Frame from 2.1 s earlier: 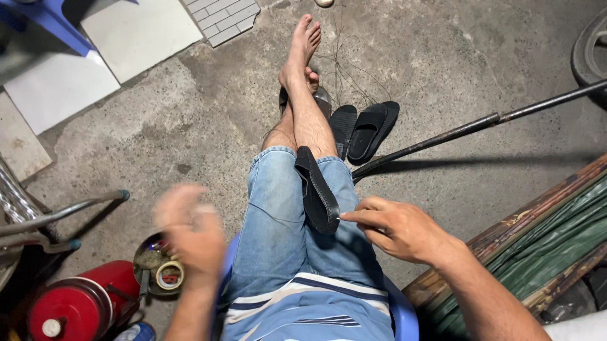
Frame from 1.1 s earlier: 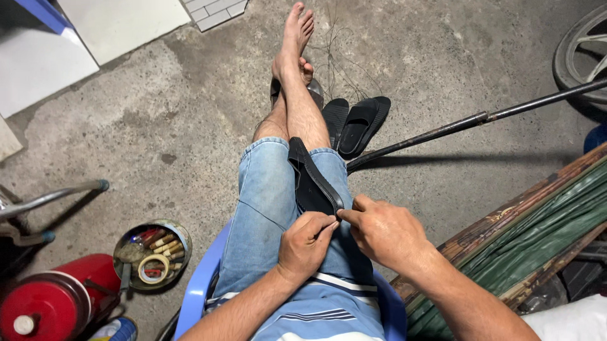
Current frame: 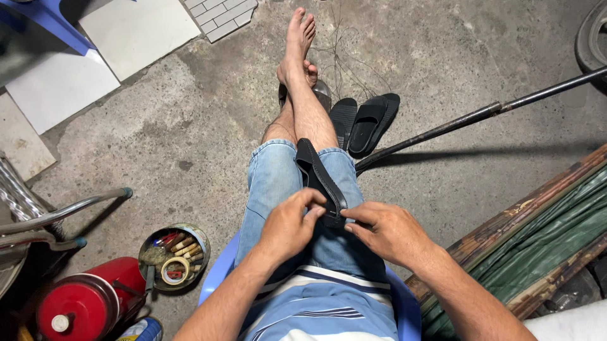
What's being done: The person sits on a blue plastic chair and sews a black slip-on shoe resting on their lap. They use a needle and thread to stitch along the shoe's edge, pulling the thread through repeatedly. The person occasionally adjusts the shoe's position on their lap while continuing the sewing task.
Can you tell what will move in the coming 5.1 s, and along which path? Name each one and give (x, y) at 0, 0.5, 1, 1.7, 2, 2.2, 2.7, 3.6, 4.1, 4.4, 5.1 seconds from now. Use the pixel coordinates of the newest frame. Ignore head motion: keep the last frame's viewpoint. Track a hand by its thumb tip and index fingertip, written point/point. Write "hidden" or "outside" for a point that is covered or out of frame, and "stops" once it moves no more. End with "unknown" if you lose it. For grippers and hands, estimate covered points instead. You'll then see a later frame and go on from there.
wooden-handled stitching needle (awl): (353, 219) (381, 228) (358, 215) (450, 174) (356, 214) (365, 215) (366, 220) (340, 216) (347, 218) (345, 226) (349, 240)
black sewing thread: (322, 207) (351, 220) (341, 214) (346, 215) (334, 214) (341, 212) (337, 218) (263, 216) (264, 214) (264, 215) (267, 218)
left hand: (324, 215)/(330, 205) (323, 216)/(339, 208) (317, 234)/(323, 205) (306, 226)/(315, 217) (304, 238)/(312, 245) (316, 236)/(321, 229) (330, 236)/(333, 206) (326, 225)/(323, 222) (335, 223)/(336, 222) (336, 230)/(336, 229) (323, 241)/(327, 225)
right hand: (348, 226)/(341, 215) (387, 237)/(366, 211) (350, 207)/(348, 220) (440, 168)/(435, 151) (342, 214)/(339, 210) (350, 215)/(342, 211) (347, 229)/(350, 232) (353, 220)/(337, 215) (355, 225)/(345, 218) (346, 232)/(342, 223) (346, 246)/(340, 236)

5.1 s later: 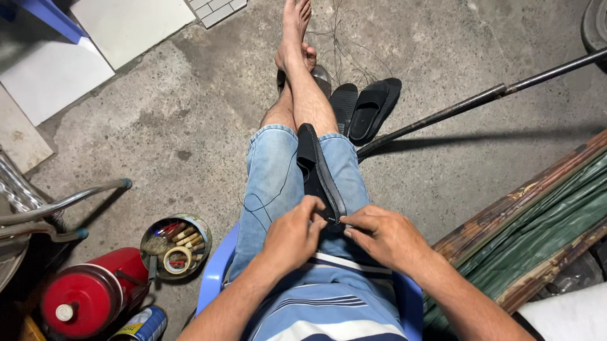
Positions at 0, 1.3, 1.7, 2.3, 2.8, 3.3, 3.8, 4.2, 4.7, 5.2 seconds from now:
black slip-on sandal: (320, 174) (312, 177) (309, 180) (310, 182) (310, 180) (312, 181) (308, 177) (306, 184) (309, 177) (310, 177)
wooden-handled stitching needle (awl): (349, 224) (346, 231) (498, 181) (447, 200) (365, 222) (373, 215) (361, 221) (347, 221) (338, 222) (342, 223)
black sewing thread: (266, 204) (261, 204) (383, 196) (376, 201) (340, 218) (338, 224) (336, 226) (265, 221) (255, 228) (257, 227)
left hand: (323, 225)/(326, 210) (319, 241)/(316, 218) (308, 225)/(315, 220) (305, 226)/(312, 221) (305, 235)/(312, 230) (328, 242)/(319, 213) (330, 242)/(333, 225) (208, 217)/(204, 221) (324, 230)/(322, 226) (331, 229)/(330, 227)
right hand: (346, 230)/(341, 220) (335, 234)/(321, 231) (511, 144)/(509, 157) (436, 188)/(440, 168) (355, 225)/(352, 203) (353, 223)/(344, 220) (345, 228)/(339, 220) (352, 227)/(336, 216) (353, 227)/(330, 220) (350, 229)/(336, 217)

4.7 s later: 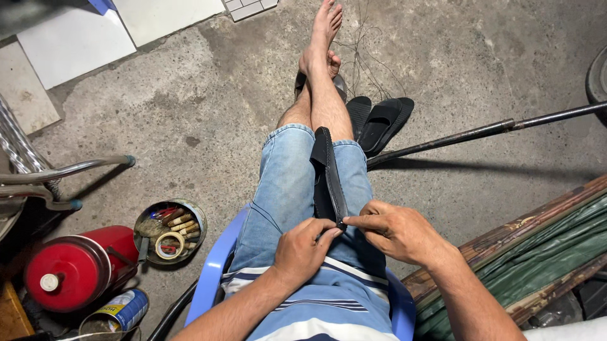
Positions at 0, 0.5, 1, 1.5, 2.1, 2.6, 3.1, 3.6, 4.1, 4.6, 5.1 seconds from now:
wooden-handled stitching needle (awl): (351, 224) (353, 226) (344, 245) (350, 237) (349, 239) (377, 247) (368, 234) (357, 237) (485, 214) (365, 231) (368, 237)
black sewing thread: (269, 219) (271, 219) (298, 236) (267, 218) (332, 230) (348, 239) (342, 234) (331, 241) (394, 223) (340, 232) (338, 238)
left hand: (336, 230)/(335, 226) (343, 230)/(342, 228) (329, 249)/(328, 247) (330, 233)/(335, 224) (335, 244)/(335, 226) (324, 232)/(340, 222) (337, 240)/(342, 226) (322, 252)/(325, 234) (314, 237)/(317, 242) (301, 243)/(313, 251) (323, 236)/(333, 231)
right hand: (366, 231)/(343, 221) (360, 233)/(348, 220) (349, 252)/(342, 239) (353, 242)/(346, 237) (352, 245)/(345, 236) (358, 252)/(355, 228) (350, 234)/(350, 229) (344, 243)/(339, 247) (478, 184)/(493, 193) (347, 235)/(344, 234) (348, 239)/(350, 240)

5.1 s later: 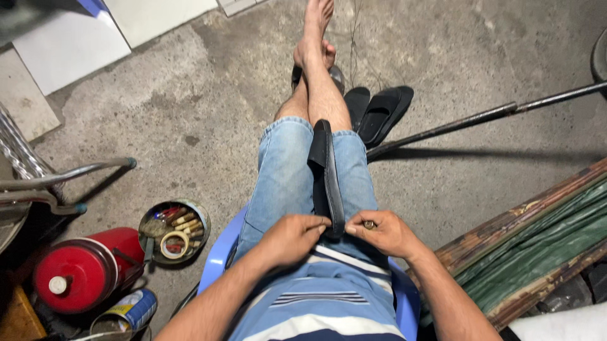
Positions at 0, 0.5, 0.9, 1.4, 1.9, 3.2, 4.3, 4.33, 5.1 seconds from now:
wooden-handled stitching needle (awl): (368, 224) (362, 225) (345, 224) (347, 225) (343, 235) (385, 232) (353, 224) (364, 219) (363, 223)
black sewing thread: (338, 227) (277, 218) (263, 218) (264, 222) (260, 218) (354, 227) (322, 224) (328, 219) (340, 222)
left hand: (323, 226)/(333, 220) (195, 200)/(192, 197) (329, 237)/(327, 224) (337, 229)/(338, 228) (332, 239)/(332, 235) (324, 221)/(338, 212) (313, 220)/(318, 213) (310, 218)/(316, 213) (296, 217)/(305, 230)
right hand: (348, 228)/(350, 229) (361, 229)/(348, 217) (358, 229)/(341, 224) (356, 231)/(346, 225) (348, 242)/(340, 230) (370, 244)/(362, 221) (337, 224)/(336, 218) (347, 218)/(346, 213) (347, 227)/(343, 224)

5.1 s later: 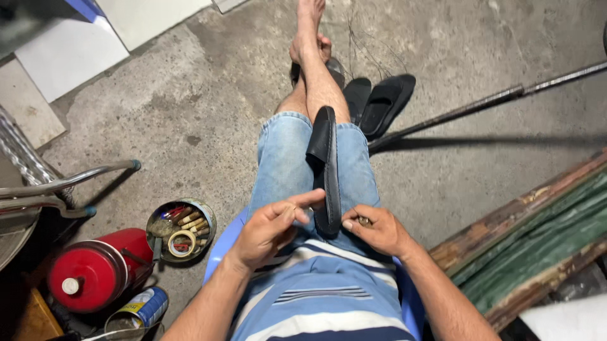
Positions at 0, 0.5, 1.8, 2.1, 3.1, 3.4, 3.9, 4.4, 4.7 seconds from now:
wooden-handled stitching needle (awl): (363, 221) (363, 223) (340, 222) (339, 221) (342, 233) (337, 229) (340, 230) (383, 228) (369, 225)
black sewing thread: (338, 221) (336, 224) (260, 219) (261, 219) (331, 233) (319, 223) (320, 223) (355, 223) (340, 227)
left hand: (292, 217)/(301, 230) (324, 229)/(325, 215) (327, 231)/(324, 227) (329, 228)/(329, 227) (329, 234)/(335, 227) (317, 226)/(313, 216) (315, 230)/(317, 215) (326, 226)/(340, 214) (324, 234)/(324, 217)
right hand: (346, 225)/(343, 222) (345, 227)/(343, 226) (354, 228)/(338, 222) (348, 232)/(337, 224) (343, 237)/(335, 231) (342, 235)/(335, 228) (344, 239)/(336, 229) (385, 242)/(368, 221) (348, 229)/(348, 223)

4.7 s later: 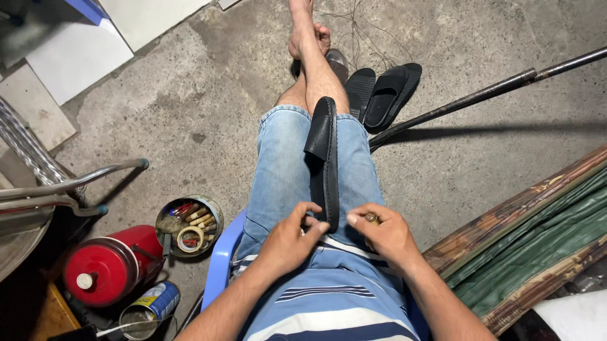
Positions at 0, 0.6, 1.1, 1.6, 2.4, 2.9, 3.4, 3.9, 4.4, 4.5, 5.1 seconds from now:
wooden-handled stitching needle (awl): (371, 217) (341, 228) (482, 182) (363, 217) (354, 207) (343, 214) (341, 215) (340, 216) (340, 217) (339, 217) (370, 218)
black sewing thread: (341, 219) (320, 226) (381, 205) (337, 220) (290, 204) (261, 213) (263, 217) (257, 217) (259, 211) (259, 213) (344, 213)
left hand: (324, 226)/(324, 210) (318, 230)/(316, 209) (308, 230)/(312, 227) (306, 213)/(317, 192) (263, 205)/(269, 206) (331, 226)/(328, 215) (330, 221)/(329, 221) (324, 225)/(325, 224) (321, 214)/(326, 207) (321, 219)/(322, 208) (318, 213)/(331, 202)
right hand: (349, 221)/(349, 215) (330, 228)/(320, 220) (464, 172)/(476, 161) (347, 218)/(345, 216) (350, 212)/(338, 204) (357, 221)/(340, 215) (350, 222)/(338, 215) (344, 223)/(337, 216) (345, 223)/(337, 216) (345, 224)/(336, 215) (354, 225)/(353, 207)

